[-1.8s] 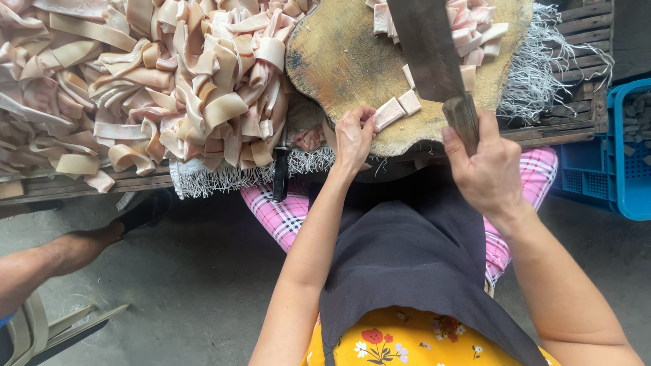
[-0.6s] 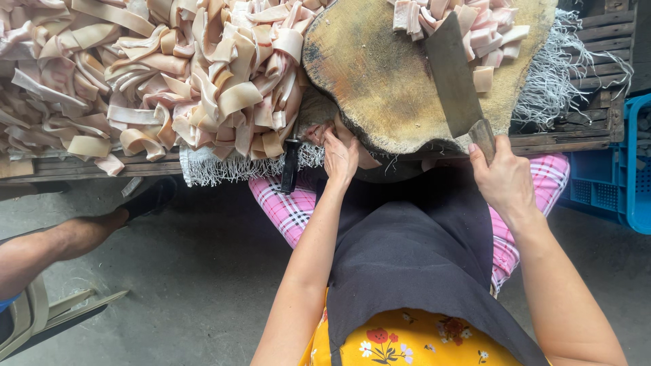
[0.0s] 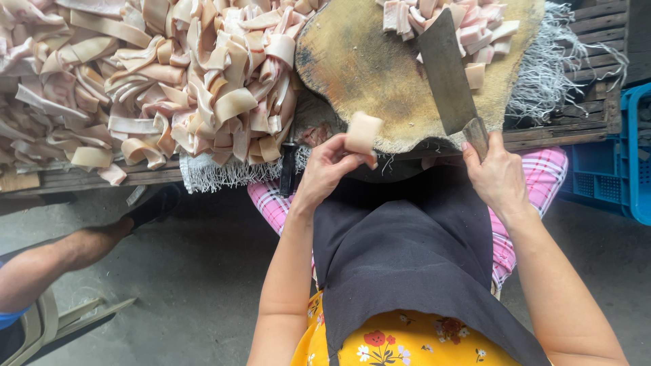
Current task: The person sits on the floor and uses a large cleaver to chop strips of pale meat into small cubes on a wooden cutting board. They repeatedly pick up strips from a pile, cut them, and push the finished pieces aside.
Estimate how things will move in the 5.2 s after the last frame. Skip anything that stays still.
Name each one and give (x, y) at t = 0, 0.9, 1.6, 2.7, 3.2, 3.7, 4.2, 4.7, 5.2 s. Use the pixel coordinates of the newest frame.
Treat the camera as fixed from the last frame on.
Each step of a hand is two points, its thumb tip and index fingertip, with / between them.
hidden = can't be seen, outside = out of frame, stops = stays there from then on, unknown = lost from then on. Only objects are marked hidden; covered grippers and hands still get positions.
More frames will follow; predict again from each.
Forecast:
large steel cleaver: (449, 79) (440, 76) (462, 49) (407, 80) (394, 82) (409, 52) (420, 51) (401, 68) (401, 111)
pale meat strip: (362, 133) (377, 120) (384, 116) (382, 119) (382, 115) (384, 114) (387, 114) (378, 119) hidden
left hand: (360, 158)/(364, 145) (346, 139)/(343, 131) (347, 132)/(344, 128) (353, 127)/(351, 124) (359, 121)/(356, 117) (367, 119)/(365, 116) (370, 118)/(369, 112) (359, 117)/(357, 105) (236, 124)/(213, 106)
right hand: (465, 144)/(484, 137) (461, 143)/(477, 136) (474, 128)/(492, 119) (431, 142)/(448, 133) (423, 142)/(442, 133) (424, 136)/(441, 123) (438, 137)/(454, 125) (432, 148)/(446, 137) (443, 169)/(457, 160)

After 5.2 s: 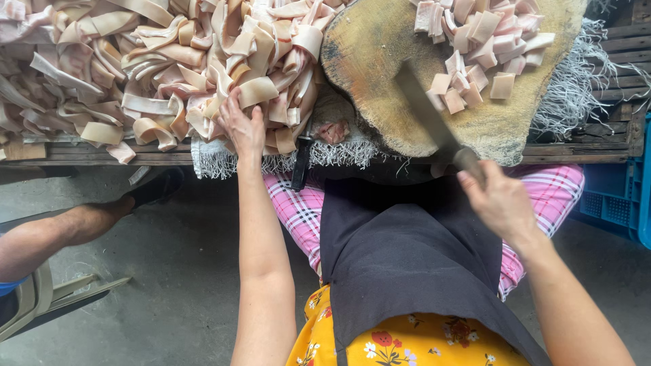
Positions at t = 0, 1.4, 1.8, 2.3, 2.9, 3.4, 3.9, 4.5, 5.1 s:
large steel cleaver: (426, 112) (464, 73) (434, 88) (435, 62) (422, 85) (422, 65) (436, 57) (432, 58) (412, 78)
pale meat strip: (255, 90) (404, 123) (397, 128) (408, 120) (403, 119) (406, 117) (408, 118) (403, 113) (403, 113)
left hand: (256, 109)/(234, 89) (366, 140)/(361, 132) (366, 138)/(365, 131) (376, 134)/(373, 127) (380, 127)/(375, 120) (386, 122)/(382, 117) (392, 120)/(387, 116) (387, 116)/(385, 105) (367, 118)/(364, 100)
right hand: (463, 174)/(478, 166) (482, 150)/(497, 144) (456, 151)/(476, 149) (455, 147)/(474, 136) (446, 150)/(465, 144) (446, 148)/(464, 137) (447, 149)/(464, 139) (446, 152)/(463, 139) (448, 164)/(461, 152)

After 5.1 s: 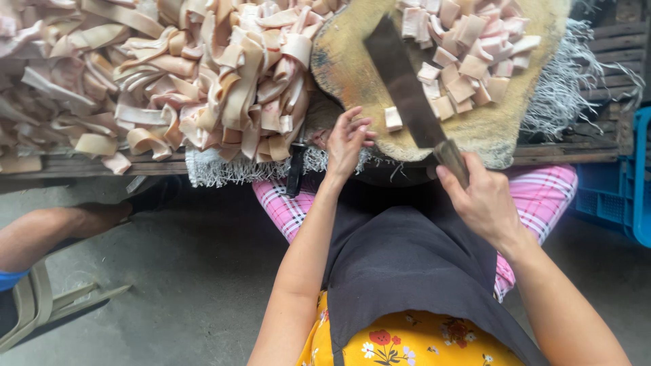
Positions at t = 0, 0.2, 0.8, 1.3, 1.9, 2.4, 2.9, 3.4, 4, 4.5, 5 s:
large steel cleaver: (406, 86) (403, 126) (449, 92) (451, 89) (445, 69) (425, 79) (412, 88) (407, 93) (406, 56) (450, 50) (431, 54)
pale meat strip: hidden hidden (212, 36) (255, 24) (392, 123) (385, 129) (383, 130) (384, 130) (385, 122) (394, 121) (393, 122)
left hand: (363, 125)/(360, 107) (289, 112)/(282, 100) (236, 57)/(230, 51) (253, 13)/(256, 9) (351, 141)/(351, 135) (353, 141)/(353, 136) (355, 139)/(356, 135) (364, 132)/(364, 128) (361, 127)/(360, 120) (369, 125)/(370, 120) (375, 123)/(374, 120)
right hand: (443, 170)/(455, 157) (441, 183)/(453, 172) (465, 157)/(485, 154) (466, 155)/(485, 152) (467, 146)/(485, 135) (453, 143)/(469, 135) (440, 151)/(457, 142) (432, 160)/(447, 148) (435, 150)/(454, 137) (463, 139)/(480, 130) (451, 144)/(467, 134)

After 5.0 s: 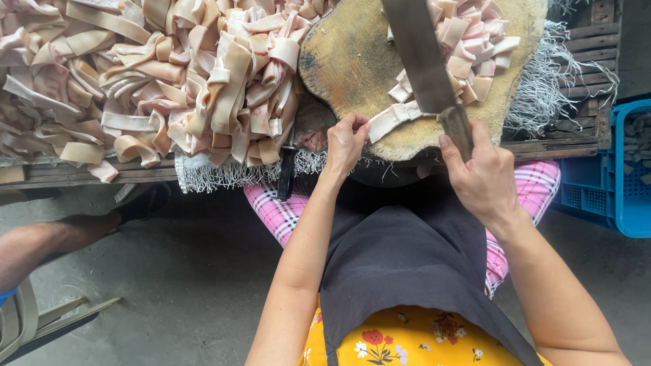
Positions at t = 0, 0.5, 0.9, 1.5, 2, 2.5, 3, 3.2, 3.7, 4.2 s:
large steel cleaver: (419, 56) (397, 77) (383, 103) (384, 131) (433, 75) (427, 98) (425, 98) (424, 96) (430, 92) (452, 55)
pale meat strip: hidden hidden hidden hidden hidden (255, 74) (330, 87) (335, 88) (384, 77) (391, 123)
left hand: (366, 125)/(365, 122) (370, 122)/(370, 120) (370, 120)/(369, 117) (215, 121)/(207, 112) (200, 103)/(196, 91) (225, 68)/(232, 70) (310, 71)/(307, 65) (325, 68)/(321, 66) (360, 77)/(347, 49) (363, 130)/(359, 123)
right hand: (441, 144)/(457, 133) (432, 156)/(446, 144) (416, 167)/(429, 156) (434, 182)/(446, 172) (457, 154)/(476, 146) (451, 160)/(473, 153) (448, 161)/(468, 153) (446, 160)/(467, 154) (450, 160)/(467, 155) (456, 144)/(474, 130)

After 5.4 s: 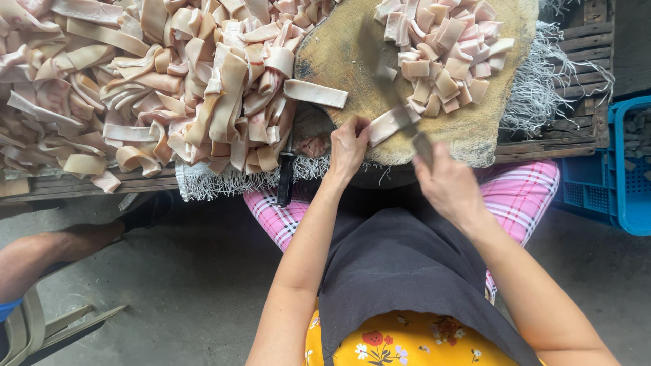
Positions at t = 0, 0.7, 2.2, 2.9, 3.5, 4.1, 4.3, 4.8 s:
large steel cleaver: (384, 81) (378, 102) (416, 57) (379, 77) (376, 102) (370, 105) (391, 76) (404, 111)
short pale meat strip: (315, 94) (315, 94) (369, 129) (376, 127) (374, 131) (375, 127) (372, 125) hidden
left hand: (367, 127)/(365, 121) (373, 129)/(369, 120) (349, 141)/(342, 131) (356, 136)/(352, 131) (362, 129)/(360, 126) (362, 130)/(362, 125) (364, 127)/(364, 118) (218, 101)/(196, 85)
right hand: (413, 159)/(430, 149) (409, 163)/(425, 151) (436, 148)/(453, 134) (409, 156)/(426, 145) (409, 162)/(424, 152) (404, 167)/(418, 157) (424, 157)/(436, 144) (441, 172)/(457, 161)

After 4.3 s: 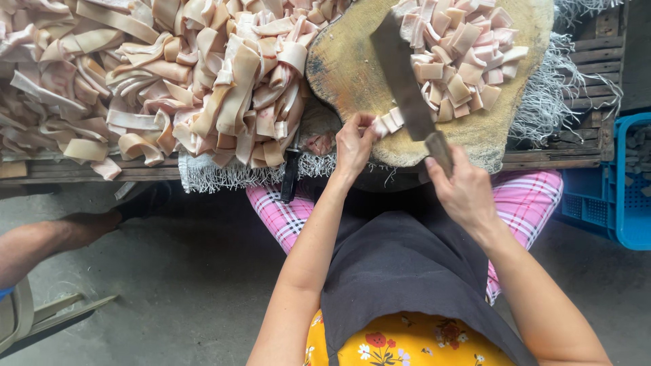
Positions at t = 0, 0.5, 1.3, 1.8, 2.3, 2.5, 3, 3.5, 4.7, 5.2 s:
large steel cleaver: (403, 79) (413, 114) (431, 96) (431, 97) (398, 66) (401, 96) (386, 102) (377, 104) (426, 95) (423, 91)
short pale meat strip: hidden hidden (356, 97) (399, 116) (388, 128) (384, 131) (382, 131) (380, 129) hidden hidden
pale meat strip: hidden hidden hidden hidden hidden hidden hidden hidden (202, 86) (381, 127)
left hand: (372, 128)/(372, 120) (227, 96)/(205, 78) (361, 94)/(349, 94) (382, 120)/(374, 113) (370, 129)/(367, 126) (367, 130)/(365, 127) (370, 126)/(369, 123) (370, 123)/(366, 116) (203, 95)/(206, 91) (379, 117)/(365, 116)
right hand: (431, 161)/(443, 148) (447, 177)/(462, 167) (451, 162)/(470, 156) (448, 164)/(463, 161) (421, 151)/(440, 143) (429, 157)/(445, 149) (416, 163)/(431, 154) (409, 165)/(426, 156) (450, 158)/(470, 150) (444, 154)/(463, 147)

